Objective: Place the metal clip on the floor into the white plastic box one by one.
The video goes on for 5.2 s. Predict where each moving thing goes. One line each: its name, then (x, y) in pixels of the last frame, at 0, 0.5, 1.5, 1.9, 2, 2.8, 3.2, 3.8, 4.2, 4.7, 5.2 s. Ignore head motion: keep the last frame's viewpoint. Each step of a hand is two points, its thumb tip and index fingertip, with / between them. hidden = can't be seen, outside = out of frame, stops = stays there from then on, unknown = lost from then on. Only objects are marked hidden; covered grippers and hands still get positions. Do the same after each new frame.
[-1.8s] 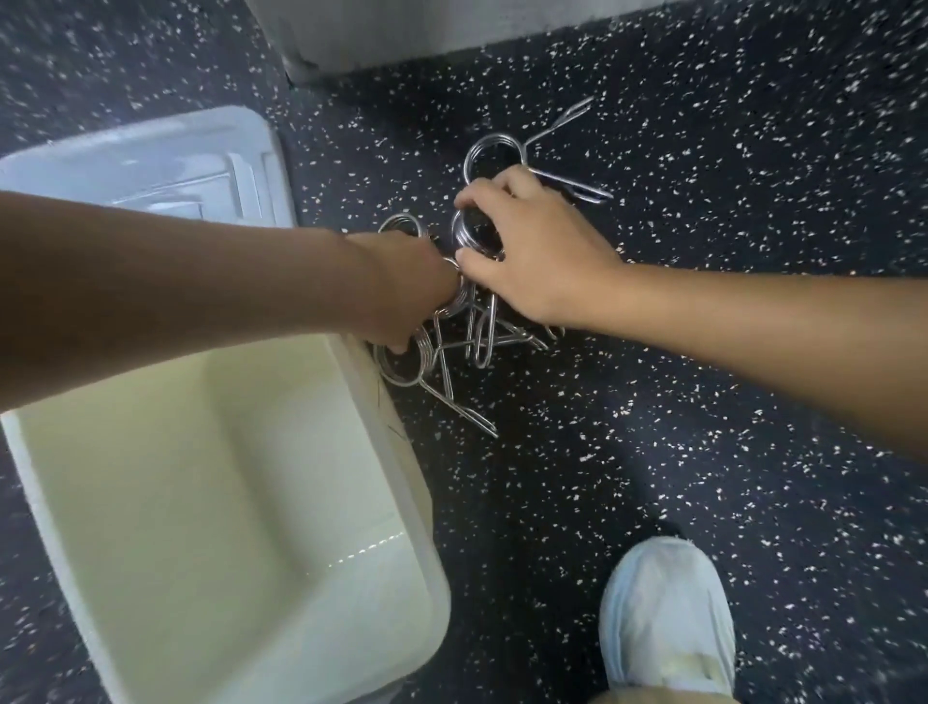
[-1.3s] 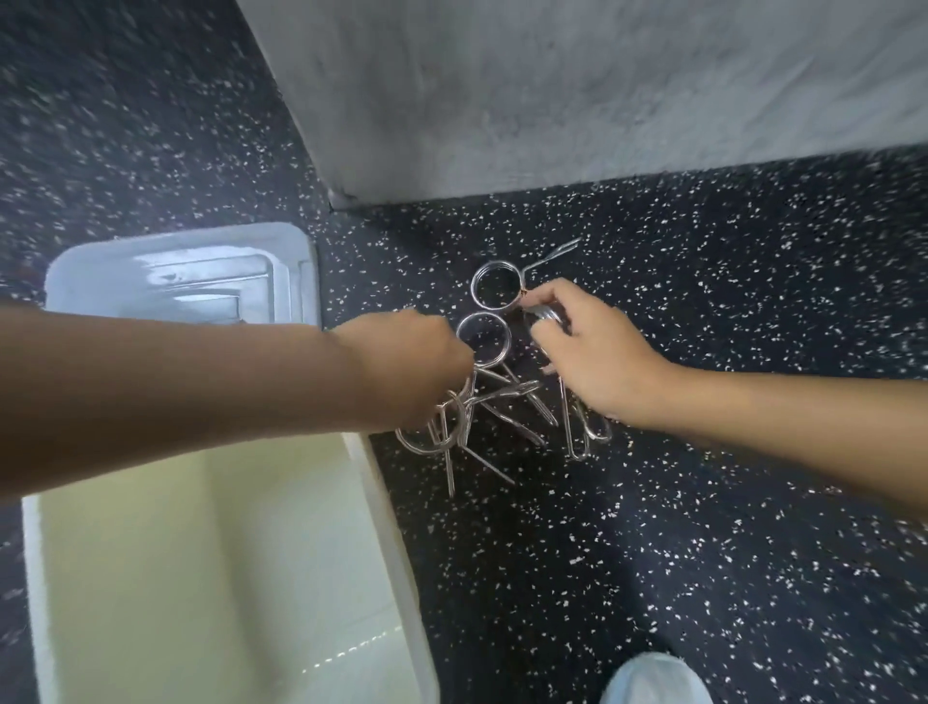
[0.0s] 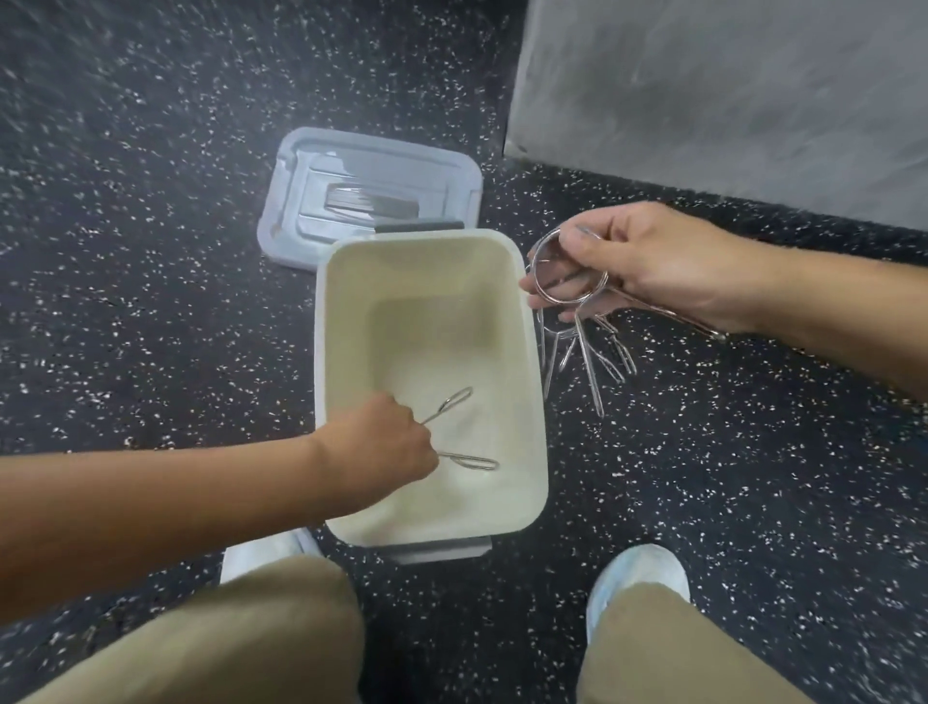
metal spring clip: (584, 296) (446, 319) (424, 356) stops
metal spring clip: (546, 286) (546, 286) (546, 286) (546, 286) (546, 286) (546, 286) (525, 301) (591, 209) (525, 226) (429, 435) (430, 431)
metal spring clip: (597, 304) (597, 304) (597, 304) (597, 304) (598, 304) (599, 309) (605, 308) (687, 260) (668, 235) (621, 269) (597, 258)
left hand: (381, 438)/(387, 464) (388, 430)/(387, 452) (391, 342)/(377, 356) (449, 272)/(428, 299) (470, 230)/(430, 276) (564, 268)/(588, 258) (529, 273)/(537, 275) (555, 210)/(567, 185) (504, 235)/(496, 194) (382, 439)/(382, 448) (380, 430)/(392, 449)
right hand: (559, 236)/(535, 270) (402, 277)/(401, 284) (388, 342)/(382, 335) (411, 285)/(409, 293) (464, 256)/(456, 264) (613, 291)/(624, 308) (622, 290)/(627, 306) (707, 238)/(714, 239) (693, 214)/(694, 220) (643, 244)/(640, 250) (618, 228)/(613, 238)

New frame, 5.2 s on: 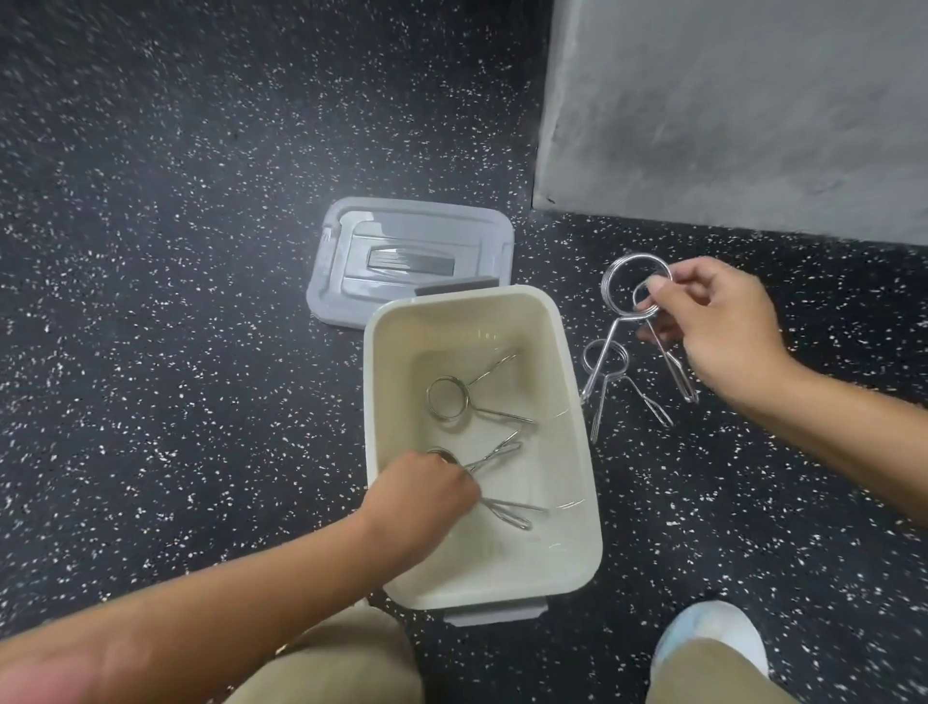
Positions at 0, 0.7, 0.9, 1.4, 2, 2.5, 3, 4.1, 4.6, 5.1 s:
metal spring clip: (637, 311) (530, 314) (478, 344) (464, 388) (464, 399) stops
metal spring clip: (613, 376) (613, 376) (613, 376) (613, 376) (613, 376) (613, 376) (623, 381) (595, 350) (493, 488) (487, 483)
metal spring clip: (658, 300) (658, 300) (658, 300) (658, 300) (658, 300) (658, 300) (673, 303) (699, 269) (623, 310) (550, 324)
left hand: (428, 485)/(441, 504) (477, 517)/(457, 504) (439, 452)/(395, 480) (392, 364)/(340, 422) (469, 384)/(430, 422) (652, 387)/(631, 372) (598, 375)/(639, 360) (607, 313)/(596, 367) (489, 504)/(466, 514) (449, 488)/(464, 464)
right hand: (656, 279)/(651, 288) (539, 273)/(534, 280) (471, 301)/(469, 298) (444, 365)/(439, 369) (461, 359)/(441, 356) (715, 330)/(693, 323) (680, 334)/(669, 301) (690, 273)/(693, 277) (632, 282)/(626, 297) (550, 283)/(555, 313)

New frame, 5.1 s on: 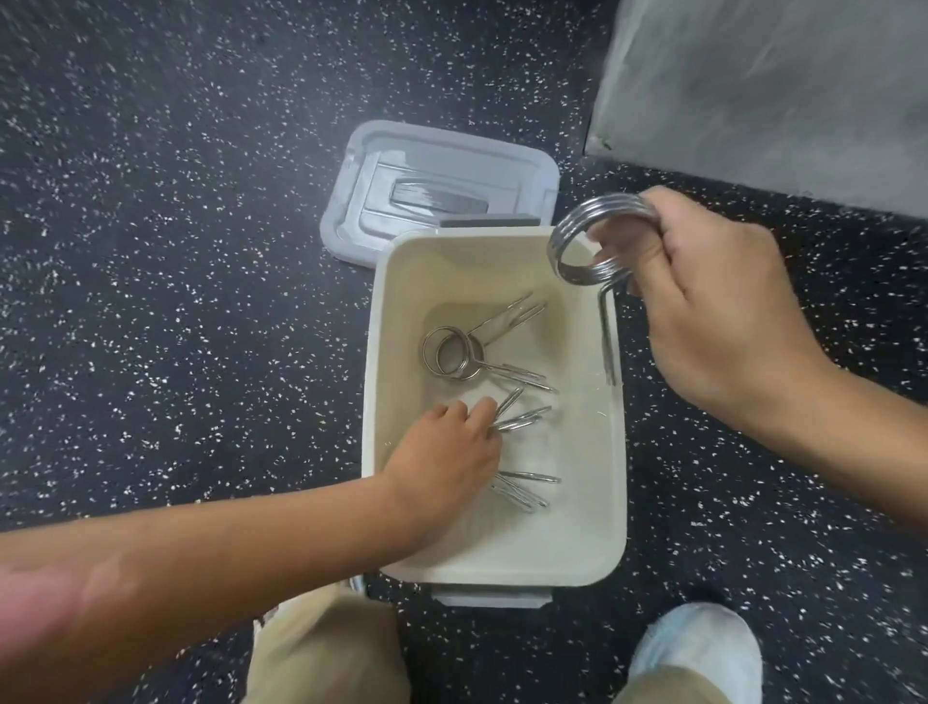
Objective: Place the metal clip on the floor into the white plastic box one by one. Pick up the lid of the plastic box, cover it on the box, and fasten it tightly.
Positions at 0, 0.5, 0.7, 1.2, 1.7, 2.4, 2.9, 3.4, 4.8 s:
metal spring clip: (496, 453) (477, 449) (477, 449) (477, 449) (477, 449) (477, 449) (477, 449) (477, 449) hidden
metal spring clip: (603, 267) (473, 329) (463, 357) (464, 372) (479, 382) (479, 382) (479, 382) (479, 382) hidden
gray plastic box lid with handle: (439, 199) (439, 199) (439, 199) (439, 199) (439, 199) (433, 188) hidden hidden (488, 384)
left hand: (454, 453)/(473, 430) (454, 395)/(418, 430) (400, 332)/(363, 387) (360, 288)/(341, 353) (316, 271)/(300, 343) (288, 300)/(273, 363) unknown
right hand: (616, 207)/(611, 253) (456, 292)/(473, 315) (459, 334)/(469, 342) (507, 358)/(498, 347) (431, 174)/(459, 177) (438, 190)/(450, 168) unknown

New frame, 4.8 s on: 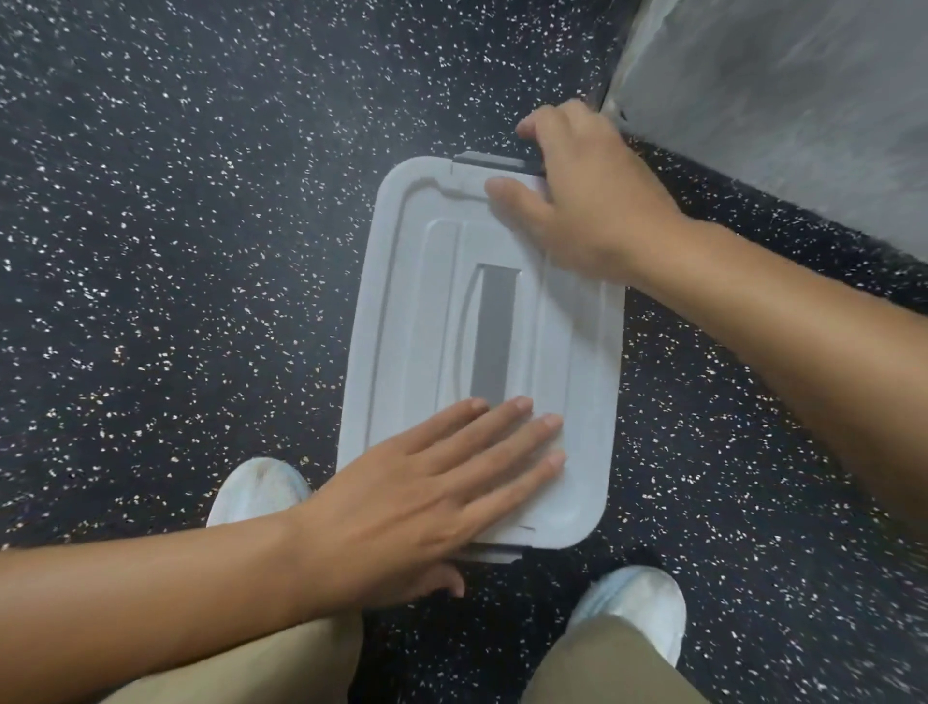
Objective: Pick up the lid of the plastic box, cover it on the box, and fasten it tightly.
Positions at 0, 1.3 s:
left hand: (456, 577)/(540, 437) (524, 327)/(525, 286)
right hand: (494, 174)/(522, 141) (650, 238)/(613, 278)

